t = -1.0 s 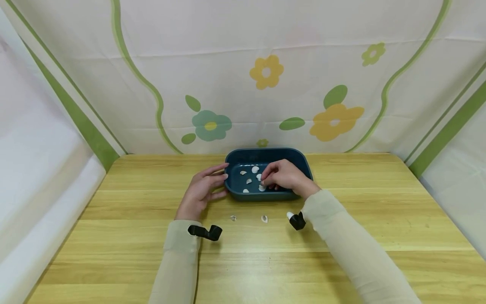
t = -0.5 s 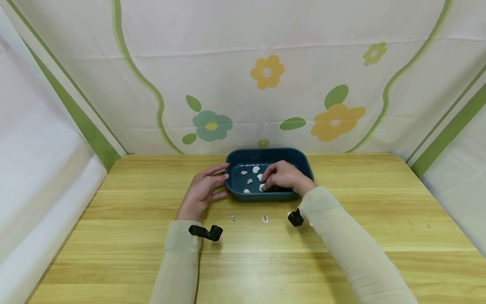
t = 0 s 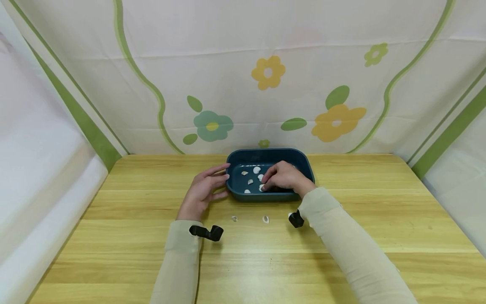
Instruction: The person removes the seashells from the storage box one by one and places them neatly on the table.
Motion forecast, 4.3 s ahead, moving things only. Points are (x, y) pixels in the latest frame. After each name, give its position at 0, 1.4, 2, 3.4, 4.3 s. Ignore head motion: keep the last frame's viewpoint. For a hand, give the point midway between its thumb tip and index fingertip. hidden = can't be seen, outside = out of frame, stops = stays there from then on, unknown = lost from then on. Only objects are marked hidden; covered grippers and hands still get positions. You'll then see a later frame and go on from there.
white ribbed seashell: (262, 187) (262, 187) (263, 186) (262, 175) (261, 179)
right hand: (262, 187) (264, 188) (264, 186) (263, 174) (261, 178)

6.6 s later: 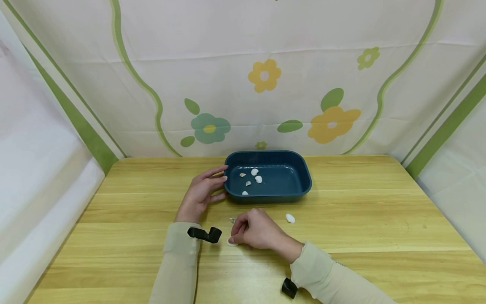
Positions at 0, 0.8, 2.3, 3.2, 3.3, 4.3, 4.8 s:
right hand: (231, 242) (232, 240) (257, 182) (257, 174) (257, 174) stops

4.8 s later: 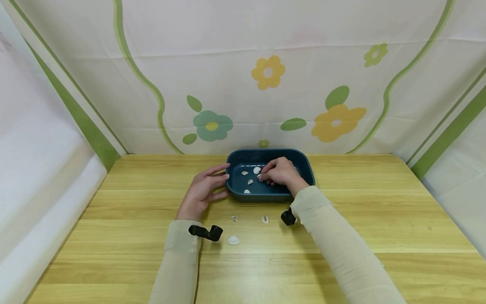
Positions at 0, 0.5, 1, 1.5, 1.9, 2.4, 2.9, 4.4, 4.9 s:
white rounded seashell: (260, 177) (261, 177) (261, 178) (260, 178) (260, 179) (261, 178) (261, 178) (259, 171) (260, 163)
right hand: (260, 177) (260, 177) (260, 178) (261, 178) (261, 178) (260, 177) (259, 178) (259, 168) (260, 160)

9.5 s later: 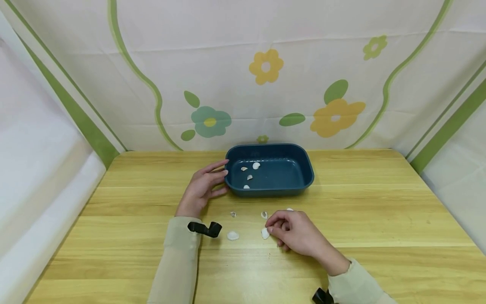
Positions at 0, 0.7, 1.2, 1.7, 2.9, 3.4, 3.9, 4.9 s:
right hand: (267, 232) (267, 236) (269, 223) (256, 176) (250, 177) stops

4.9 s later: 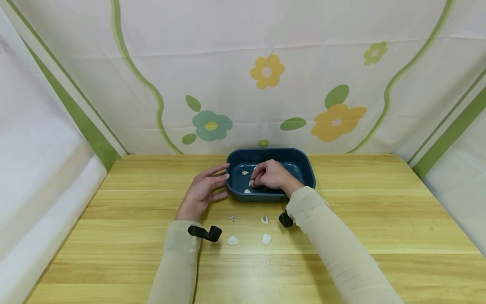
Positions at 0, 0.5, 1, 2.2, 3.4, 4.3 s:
small cream conch shell: (251, 183) (252, 183) (251, 182) (252, 162) (272, 203) (283, 231)
right hand: (252, 183) (252, 183) (250, 182) (253, 161) (275, 204) (285, 232)

